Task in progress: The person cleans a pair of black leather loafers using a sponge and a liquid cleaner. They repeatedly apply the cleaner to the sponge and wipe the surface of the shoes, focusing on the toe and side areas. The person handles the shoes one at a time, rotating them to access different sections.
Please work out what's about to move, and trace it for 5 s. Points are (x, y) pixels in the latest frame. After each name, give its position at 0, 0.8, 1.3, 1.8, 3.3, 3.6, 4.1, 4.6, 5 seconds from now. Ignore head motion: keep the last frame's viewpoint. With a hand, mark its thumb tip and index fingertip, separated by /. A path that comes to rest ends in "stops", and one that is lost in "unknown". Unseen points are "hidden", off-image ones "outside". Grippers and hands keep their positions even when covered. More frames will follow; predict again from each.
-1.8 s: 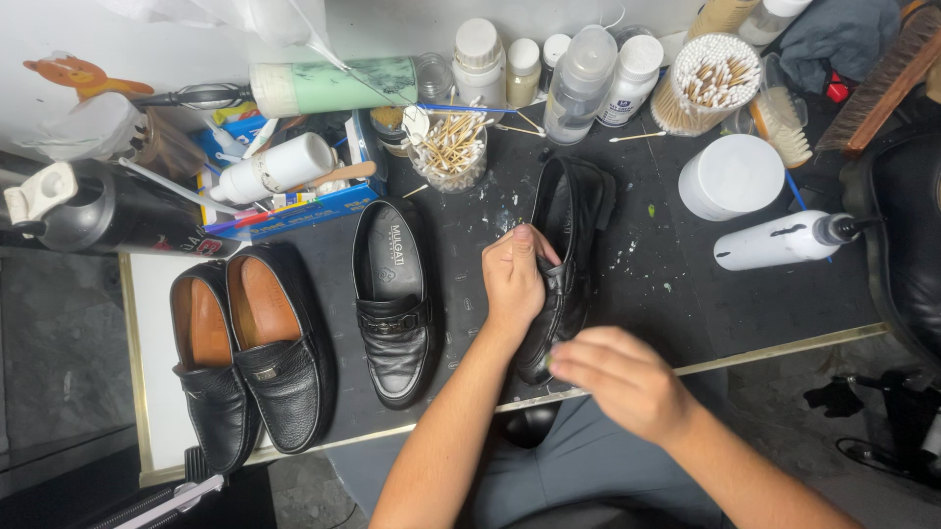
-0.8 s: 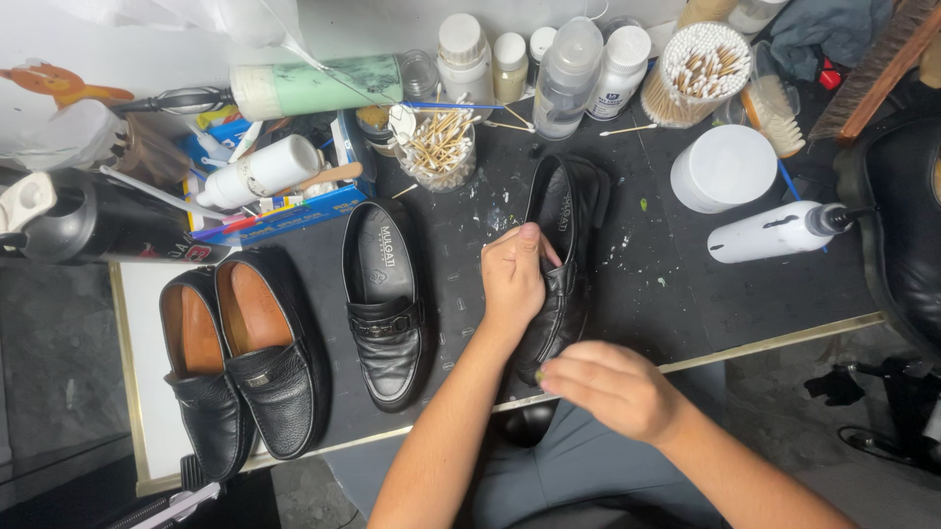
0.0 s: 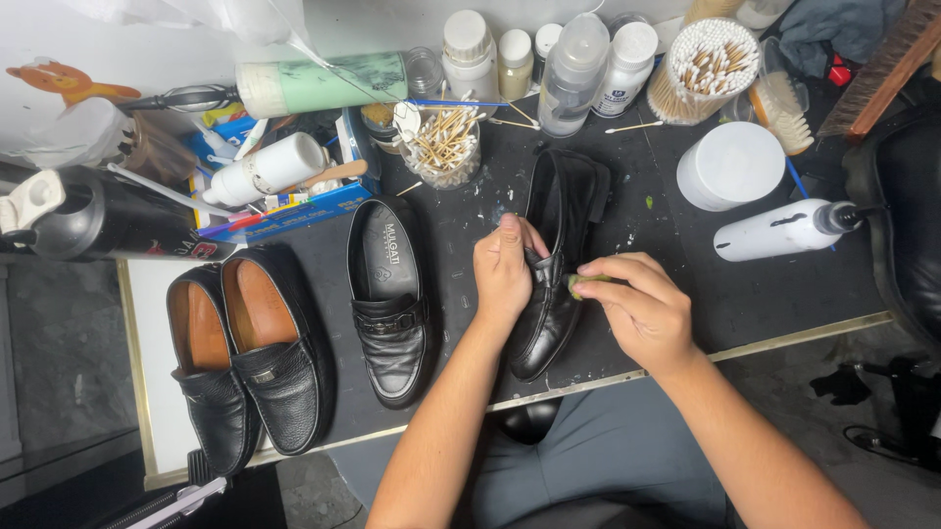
black leather loafer with buckle: (559, 262) (545, 285) (550, 293) (549, 294) stops
small yellow-green and black sponge: (578, 285) (570, 257) (597, 243) (573, 283) (572, 291) (571, 296) (570, 294) (555, 298) (543, 301)
left hand: (509, 215)/(532, 255) (490, 218)/(506, 272) (492, 227)/(506, 281) stops
right hand: (584, 287)/(581, 281) (593, 266)/(577, 260) (607, 258)/(602, 244) (577, 298)/(576, 285) (589, 304)/(577, 288) (579, 314)/(574, 295) (582, 309)/(575, 292) (574, 307)/(574, 297) (546, 323)/(541, 309)

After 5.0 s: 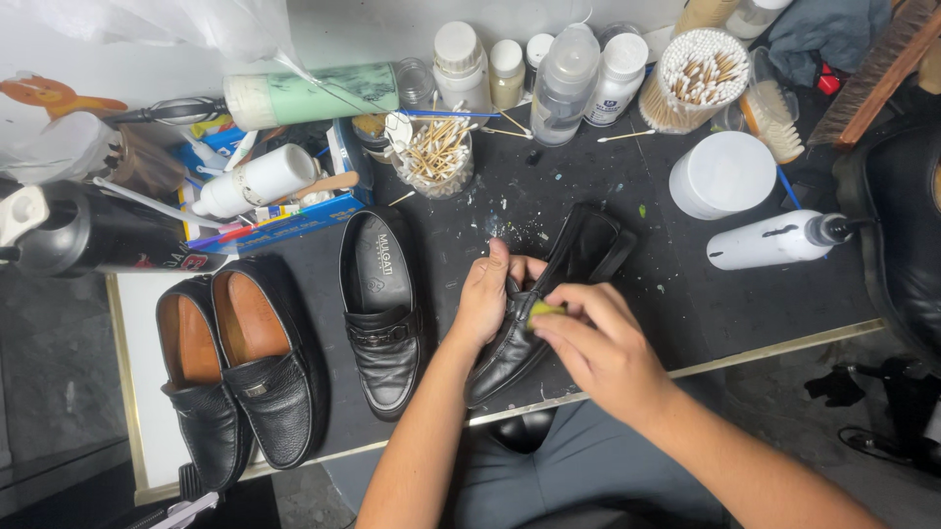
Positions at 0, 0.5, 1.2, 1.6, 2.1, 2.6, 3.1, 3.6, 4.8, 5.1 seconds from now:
black leather loafer with buckle: (541, 297) (538, 307) (549, 299) (550, 301) (563, 290) (579, 252) (579, 274) (566, 271) (555, 268) (555, 268)
small yellow-green and black sponge: (540, 312) (544, 291) (610, 208) (596, 259) (589, 279) (576, 385) (646, 347) (699, 296) (611, 335) (613, 328)
white squeeze bottle with black nozzle: (775, 240) (775, 240) (775, 240) (775, 240) (775, 240) (775, 240) (775, 240) (775, 240) (807, 233) (797, 261)
left hand: (492, 239)/(509, 291) (497, 241)/(512, 293) (504, 247)/(516, 292) (507, 249)/(517, 292) (545, 242)/(564, 269) (631, 264)/(590, 291) (633, 284)/(579, 290) (564, 244)/(544, 259) (628, 350)/(600, 310) (628, 346)/(602, 309)
right hand: (543, 334)/(538, 320) (547, 319)/(544, 304) (621, 210)/(620, 200) (605, 272)/(602, 255) (603, 290)/(596, 264) (577, 398)/(580, 382) (652, 366)/(659, 354) (710, 310)/(711, 294) (821, 241)/(729, 208) (829, 254)/(757, 224)

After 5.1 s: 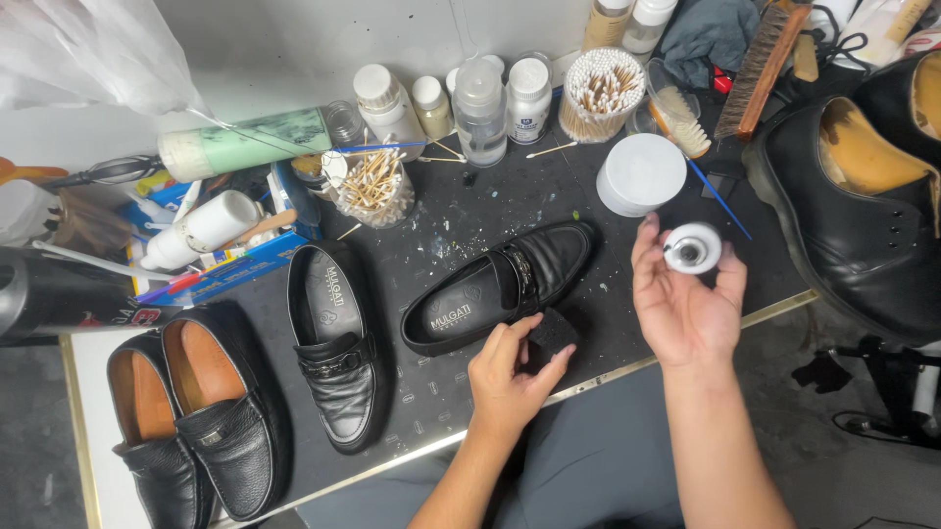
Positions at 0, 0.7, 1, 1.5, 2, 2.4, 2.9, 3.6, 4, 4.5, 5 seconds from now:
small yellow-green and black sponge: (550, 334) (542, 331) (543, 331) (541, 330) (540, 329) (535, 325) (549, 319) (586, 300) (599, 299) (651, 276) (637, 234)
white squeeze bottle with black nozzle: (691, 250) (679, 299) (672, 301) (662, 308) (664, 316) (683, 324) (694, 257) (728, 224) stops
left hand: (566, 350)/(537, 317) (556, 345)/(529, 311) (556, 344)/(529, 310) (555, 345)/(528, 311) (552, 342)/(525, 309) (550, 341)/(521, 308) (566, 344)/(538, 303) (606, 326)/(575, 281) (616, 337)/(584, 278) (534, 269)/(464, 259) (530, 255)/(471, 203)
right hand: (729, 243)/(665, 224) (664, 309)/(668, 269) (652, 314)/(664, 272) (637, 324)/(656, 277) (635, 334)/(659, 287) (650, 343)/(673, 293) (745, 244)/(670, 238) (689, 314)/(640, 290) (620, 316)/(615, 286) (669, 290)/(674, 262) (646, 250)/(641, 224)

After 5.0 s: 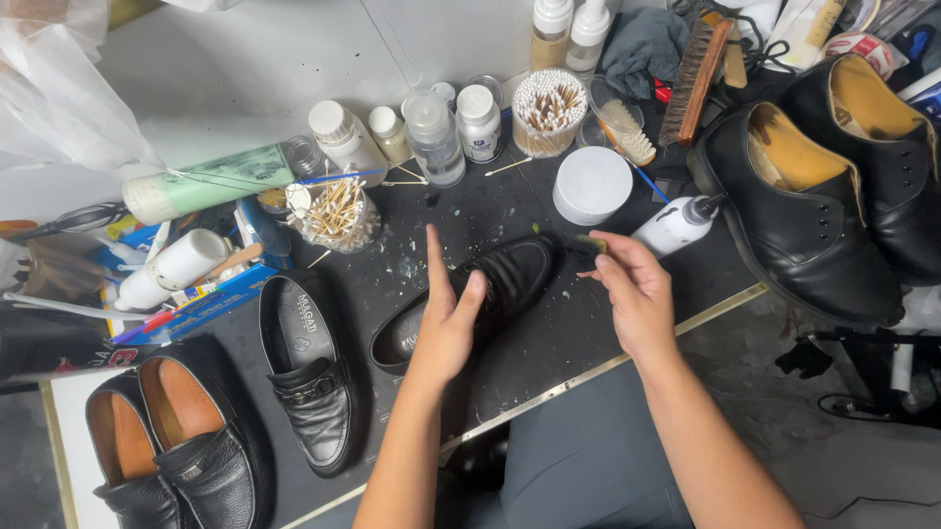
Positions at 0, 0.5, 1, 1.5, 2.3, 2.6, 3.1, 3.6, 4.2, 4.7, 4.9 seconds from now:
black leather loafer with buckle: (478, 297) (468, 311) (488, 311) (485, 310) (472, 304) (473, 305) (477, 311) (446, 342) (461, 340) (466, 336) (466, 346)
small yellow-green and black sponge: (591, 245) (574, 259) (569, 275) (517, 321) (471, 357) (447, 396) (557, 259) (548, 257) (538, 299) (529, 271) (541, 284)
left hand: (482, 273)/(428, 226) (441, 334)/(415, 246) (379, 299)/(407, 249) (374, 276)/(427, 261) (356, 272)/(419, 247) (358, 274)/(418, 250) (365, 285)/(415, 247) (465, 391)/(407, 276) (453, 361)/(429, 274) (436, 353)/(429, 272) (408, 343)/(435, 273)
right hand: (601, 260)/(595, 236) (593, 267)/(584, 244) (587, 293)/(589, 267) (528, 331)/(527, 314) (486, 368)/(483, 352) (460, 414)/(445, 397) (558, 275)/(563, 252) (568, 266)/(553, 243) (549, 308)/(536, 288) (542, 279)/(532, 261) (552, 292)/(546, 278)

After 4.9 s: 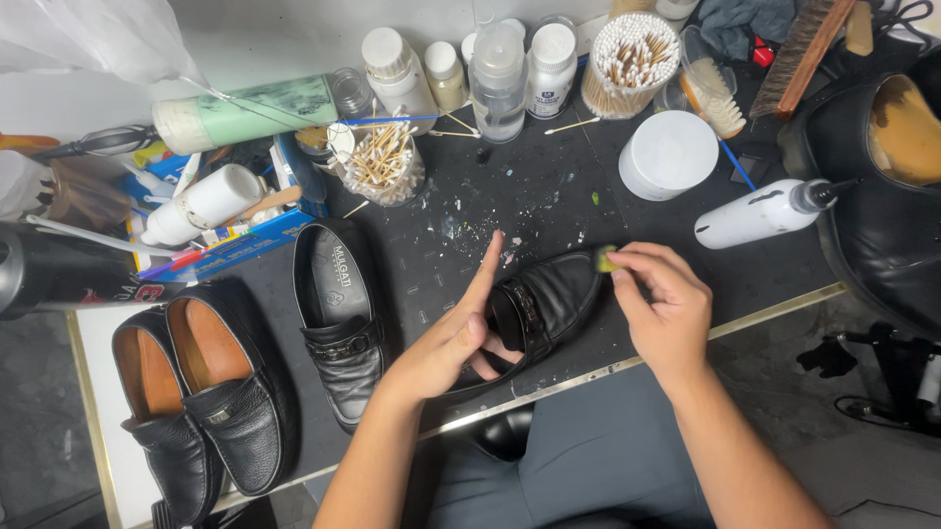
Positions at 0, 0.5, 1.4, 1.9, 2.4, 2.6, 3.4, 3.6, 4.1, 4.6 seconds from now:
black leather loafer with buckle: (515, 320) (513, 305) (506, 294) (504, 291) (502, 292) (504, 285) (510, 282) (508, 283) stops
small yellow-green and black sponge: (604, 260) (560, 307) (564, 229) (552, 236) (550, 234) (503, 317) (484, 370) (516, 309) (495, 341) (505, 364)
left hand: (467, 322)/(489, 237) (402, 251)/(482, 214) (366, 246)/(462, 197) (365, 261)/(452, 199) (361, 263)/(450, 198) (365, 267)/(449, 200) (375, 261)/(457, 196) (377, 266)/(456, 202) (388, 257)/(466, 196) (380, 257)/(458, 196)
right hand: (616, 270)/(612, 254) (560, 319)/(565, 299) (570, 248)/(573, 232) (560, 253)/(559, 239) (563, 245)/(555, 237) (527, 312)/(515, 307) (506, 362)/(493, 357) (524, 325)/(515, 316) (505, 351)/(499, 337) (515, 370)/(511, 363)

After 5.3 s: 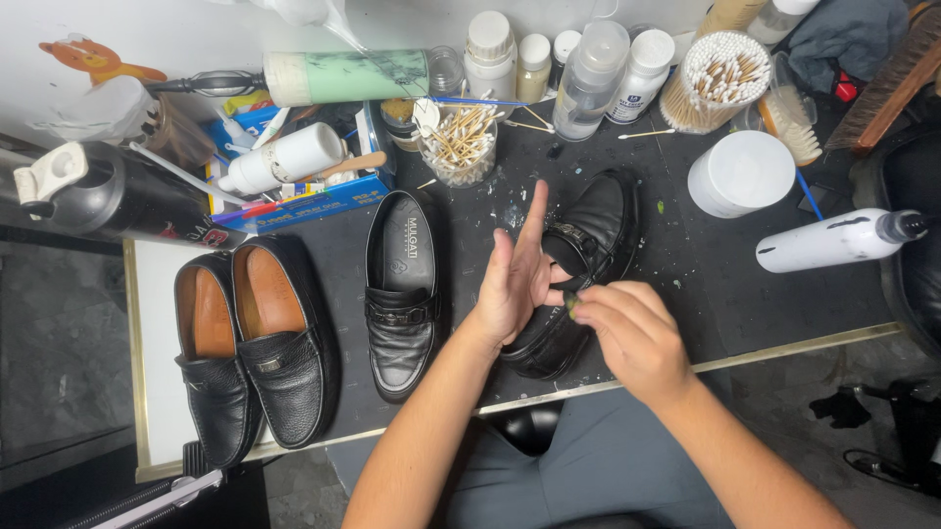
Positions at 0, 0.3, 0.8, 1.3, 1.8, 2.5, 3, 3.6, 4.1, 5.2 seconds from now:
black leather loafer with buckle: (576, 270) (578, 265) (582, 273) (583, 270) (576, 271) (608, 323) (586, 305) (602, 343) (579, 317) (571, 317)
small yellow-green and black sponge: (572, 304) (531, 369) (544, 365) (544, 363) (569, 349) (689, 253) (693, 246) (654, 264) (695, 235) (652, 251)
left hand: (489, 233)/(540, 189) (494, 230)/(544, 186) (508, 237)/(554, 189) (500, 233)/(554, 185) (440, 242)/(530, 184) (542, 456)/(569, 250) (631, 478)/(621, 302) (695, 485)/(703, 345) (665, 446)/(674, 318) (660, 446)/(653, 319)
right hand: (579, 322)/(575, 314) (552, 372)/(546, 362) (565, 372)/(558, 364) (564, 373)/(562, 363) (576, 359)/(583, 346) (686, 270)/(703, 260) (691, 261)/(705, 252) (678, 269)/(673, 260) (712, 246)/(713, 232) (675, 258)/(675, 249)

